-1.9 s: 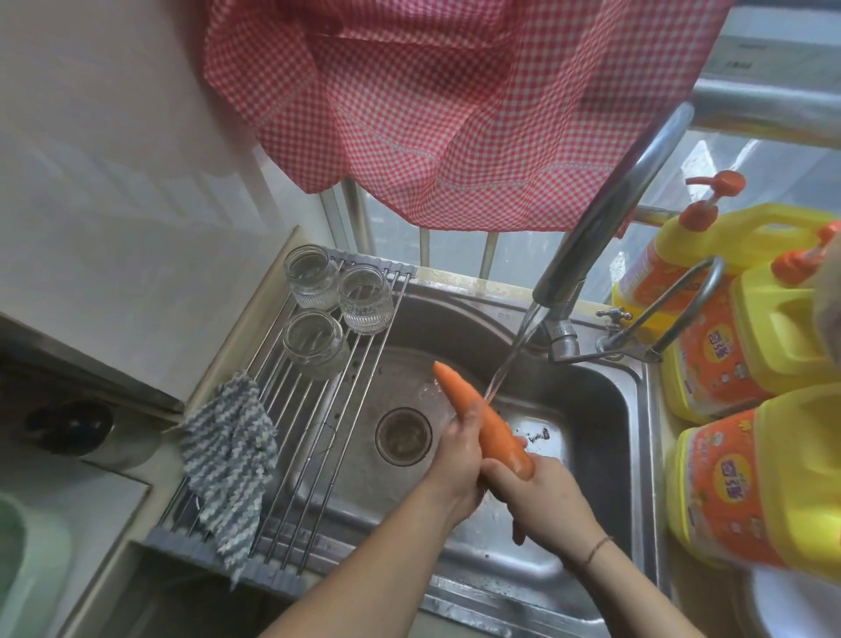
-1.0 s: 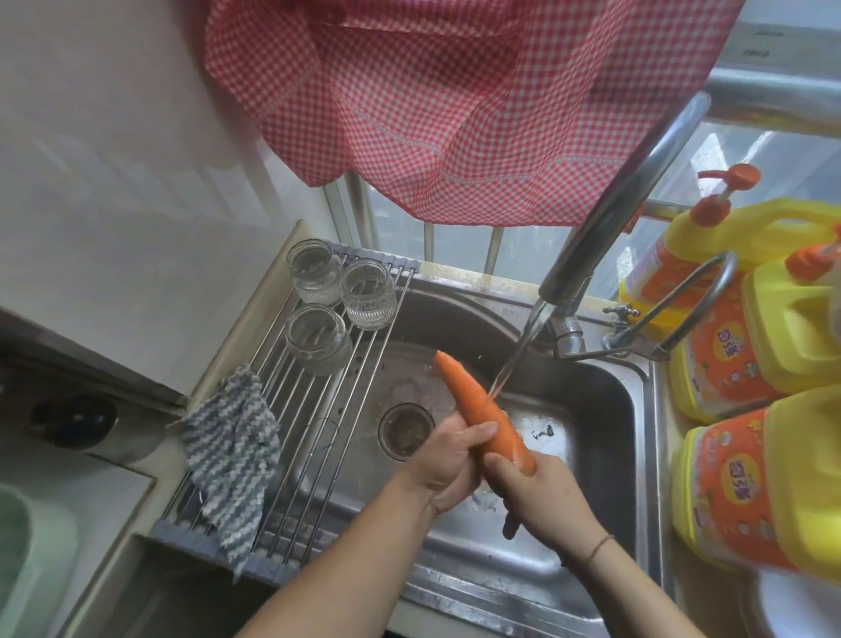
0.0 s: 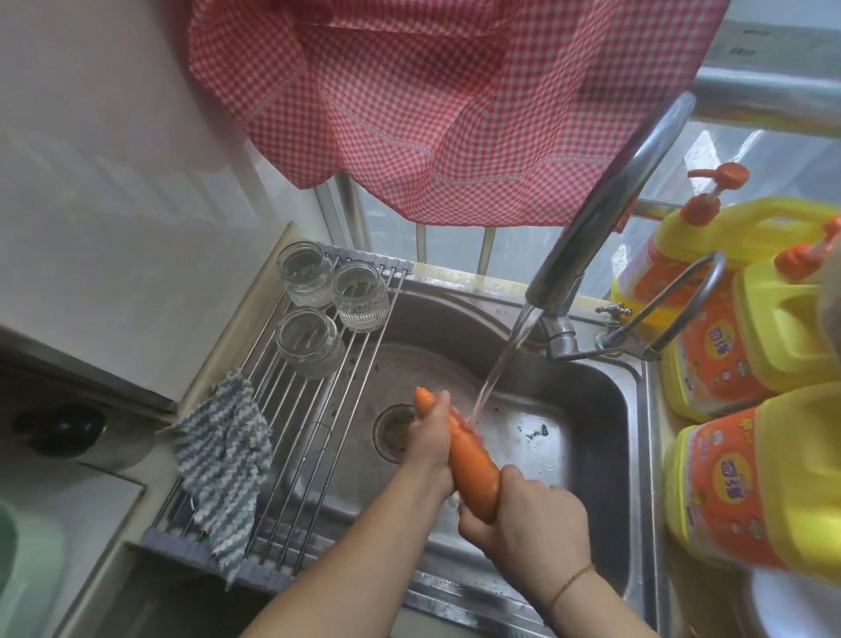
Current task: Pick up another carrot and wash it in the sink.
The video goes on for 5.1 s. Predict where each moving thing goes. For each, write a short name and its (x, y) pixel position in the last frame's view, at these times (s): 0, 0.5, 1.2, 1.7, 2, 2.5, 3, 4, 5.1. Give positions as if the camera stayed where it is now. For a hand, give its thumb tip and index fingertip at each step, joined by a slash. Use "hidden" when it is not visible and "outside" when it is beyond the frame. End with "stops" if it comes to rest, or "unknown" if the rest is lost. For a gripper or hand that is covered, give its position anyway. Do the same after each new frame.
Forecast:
orange carrot: (464, 454) (462, 439) (473, 409) (461, 411) (460, 412) (466, 420) (459, 419) (475, 430) (475, 419)
left hand: (452, 396)/(454, 418) (474, 420)/(459, 424) (472, 400)/(491, 392) (464, 389)/(484, 412) (458, 387)/(488, 419) (445, 396)/(465, 406) (471, 417)/(477, 417) (464, 402)/(482, 404) (498, 422)/(493, 415)
right hand: (458, 490)/(495, 487) (502, 532)/(520, 488) (463, 430)/(477, 423) (484, 419)/(472, 452) (475, 426)/(471, 456) (462, 443)/(469, 455) (494, 421)/(476, 462) (481, 416)/(448, 461) (494, 413)/(456, 425)

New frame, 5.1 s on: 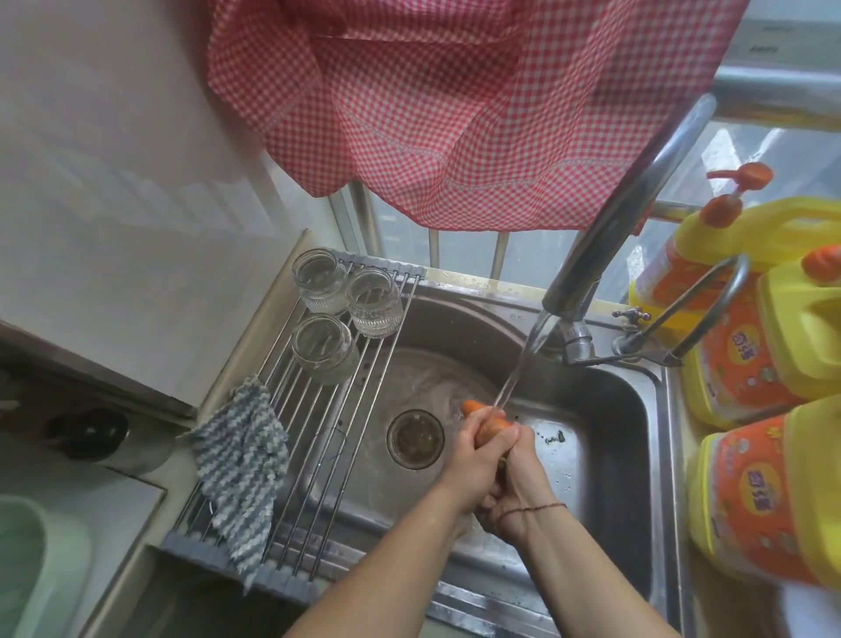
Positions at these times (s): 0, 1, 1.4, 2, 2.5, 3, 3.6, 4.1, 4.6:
orange carrot: (490, 426) (490, 423) (486, 418) (485, 424) (478, 439) (469, 418) (469, 423) (464, 424) (465, 430)
left hand: (514, 429)/(509, 421) (495, 416)/(499, 418) (499, 427)/(500, 409) (474, 415)/(494, 419) (461, 436)/(476, 434) (457, 405)/(498, 429) (504, 435)/(456, 396) (483, 417)/(463, 417) (486, 434)/(465, 400)
right hand: (509, 420)/(471, 431) (504, 421)/(467, 431) (500, 411)/(468, 422) (502, 423)/(467, 440) (468, 445)/(477, 484) (481, 461)/(488, 438) (491, 453)/(488, 445) (483, 463)/(476, 460) (491, 454)/(488, 447)

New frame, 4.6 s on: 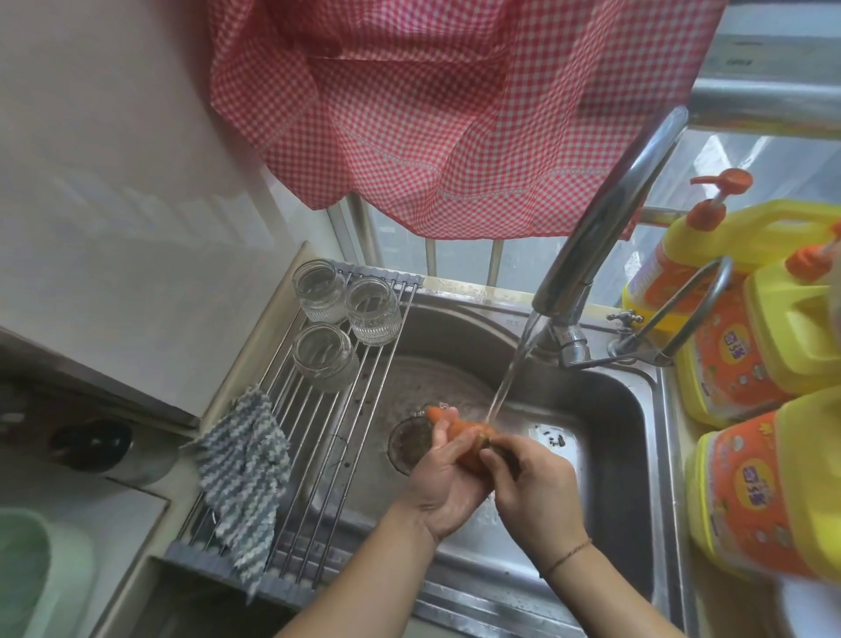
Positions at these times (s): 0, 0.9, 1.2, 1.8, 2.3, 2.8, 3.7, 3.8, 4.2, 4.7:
orange carrot: (464, 433) (478, 438) (475, 431) (469, 426) (460, 431) (464, 430) (463, 426) (467, 422) (483, 431) (473, 429)
left hand: (485, 437)/(464, 404) (485, 420)/(481, 452) (494, 423)/(486, 439) (502, 442)/(487, 442) (497, 444)/(487, 441) (494, 451)/(497, 456) (493, 432)/(484, 428) (508, 445)/(492, 425) (475, 409)/(491, 441) (494, 443)/(491, 440)
right hand: (490, 456)/(487, 449) (489, 473)/(482, 468) (498, 477)/(482, 462) (508, 465)/(490, 456) (508, 469)/(480, 455) (488, 466)/(466, 478) (481, 457)/(485, 484) (484, 457)/(491, 484) (482, 471)/(484, 501) (485, 461)/(493, 499)

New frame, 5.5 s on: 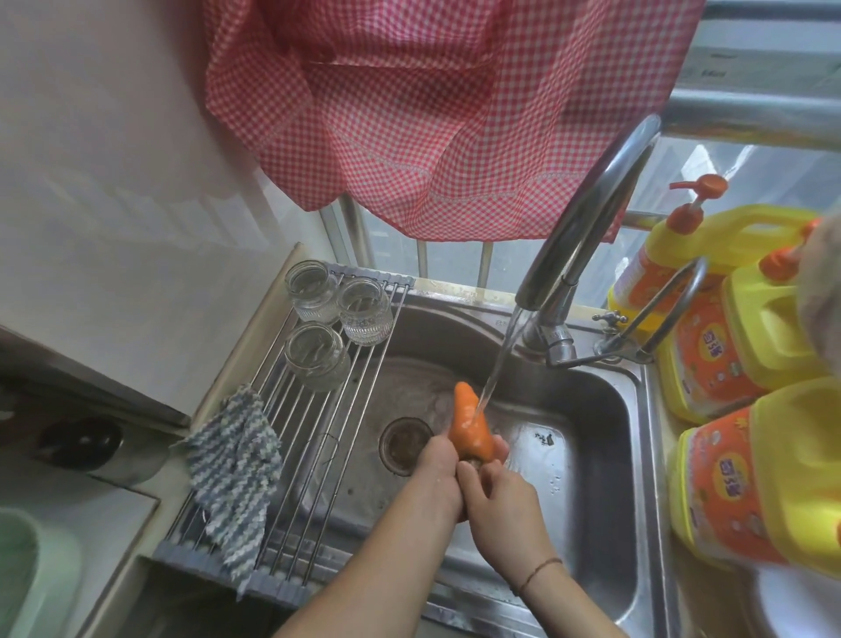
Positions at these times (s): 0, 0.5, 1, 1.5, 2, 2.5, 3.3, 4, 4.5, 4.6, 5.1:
orange carrot: (470, 426) (469, 451) (473, 452) (454, 424) (455, 432) (454, 436) (486, 456) (477, 461) (459, 437) (454, 432) (456, 429)
left hand: (472, 421)/(490, 436) (464, 388)/(470, 412) (420, 371)/(447, 384) (483, 414)/(484, 430) (426, 400)/(476, 431) (455, 406)/(477, 430) (443, 387)/(463, 410) (470, 412)/(472, 432) (469, 414)/(489, 430) (462, 405)/(480, 423) (466, 408)/(480, 427)
right hand: (462, 459)/(474, 502) (482, 511)/(504, 539) (474, 472)/(487, 495) (491, 501)/(496, 467) (493, 510)/(491, 469) (493, 494)/(482, 453) (489, 471)/(505, 505) (465, 493)/(489, 506) (469, 462)/(469, 422) (473, 452)/(473, 426) (459, 429)/(483, 434)

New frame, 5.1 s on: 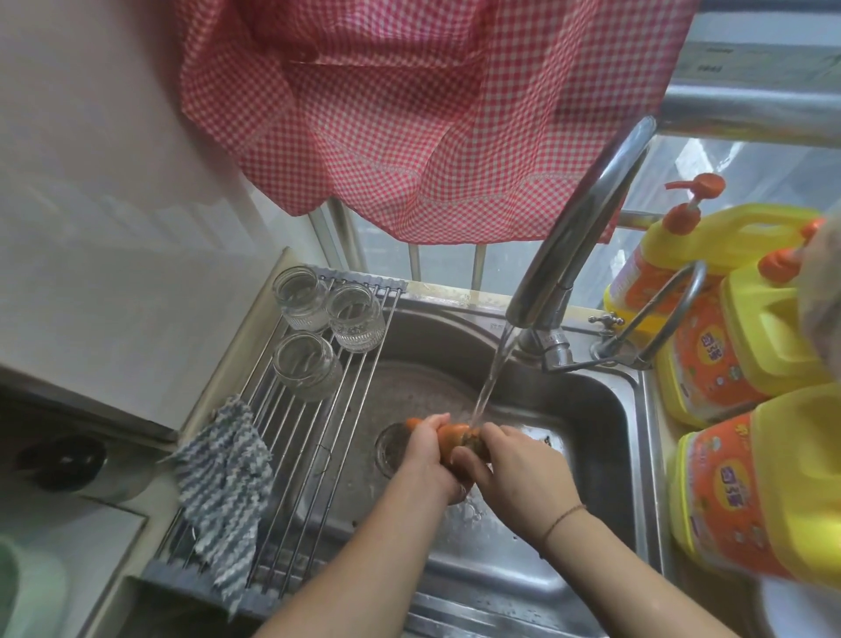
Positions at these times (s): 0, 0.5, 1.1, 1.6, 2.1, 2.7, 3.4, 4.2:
orange carrot: (451, 439) (449, 448) (451, 439) (444, 437) (431, 426) (452, 437) (452, 425) (468, 459)
left hand: (462, 416)/(475, 435) (458, 417)/(474, 433) (454, 418)/(469, 431) (447, 419)/(471, 432) (446, 413)/(462, 427) (434, 405)/(456, 424) (467, 400)/(483, 418) (459, 418)/(478, 459)
right hand: (453, 441)/(478, 445) (490, 416)/(489, 446) (475, 429)/(487, 464) (464, 417)/(480, 434) (462, 424)/(468, 446) (498, 461)/(474, 467) (461, 482)/(464, 424) (467, 516)/(465, 414)

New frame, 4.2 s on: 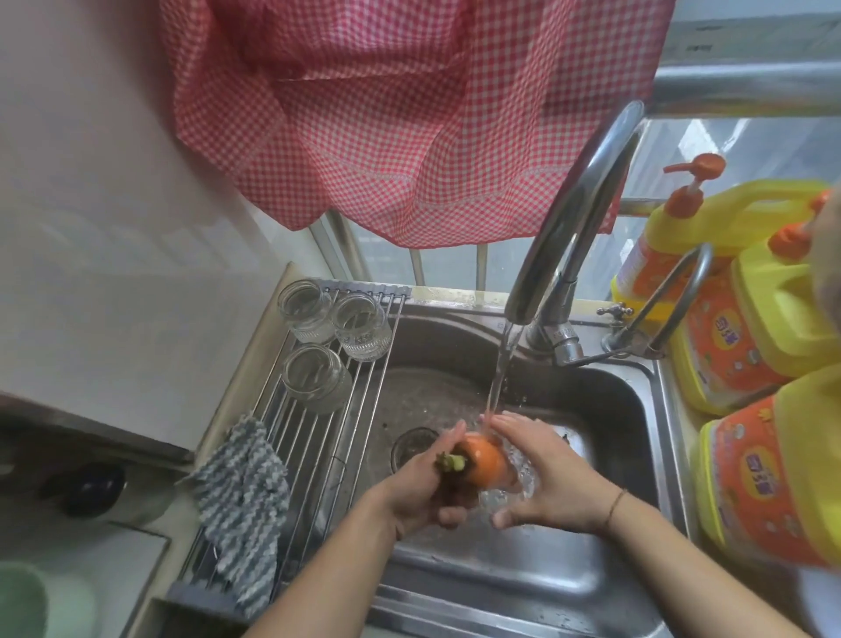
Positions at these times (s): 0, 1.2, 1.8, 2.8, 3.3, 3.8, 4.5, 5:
orange carrot: (482, 462) (497, 449) (498, 470) (484, 439) (462, 424) (476, 434) (501, 461) (501, 466)
left hand: (470, 421)/(493, 462) (473, 420)/(492, 417) (469, 396)/(477, 422) (434, 378)/(494, 393) (449, 361)/(474, 387) (481, 411)/(469, 396) (468, 376)/(518, 430) (467, 402)/(498, 415)
right hand: (486, 521)/(477, 417) (489, 478)/(510, 471) (511, 537)/(517, 522) (501, 476)/(497, 471) (475, 484)/(495, 456) (473, 462)/(477, 497) (487, 497)/(518, 472) (495, 513)/(513, 496)

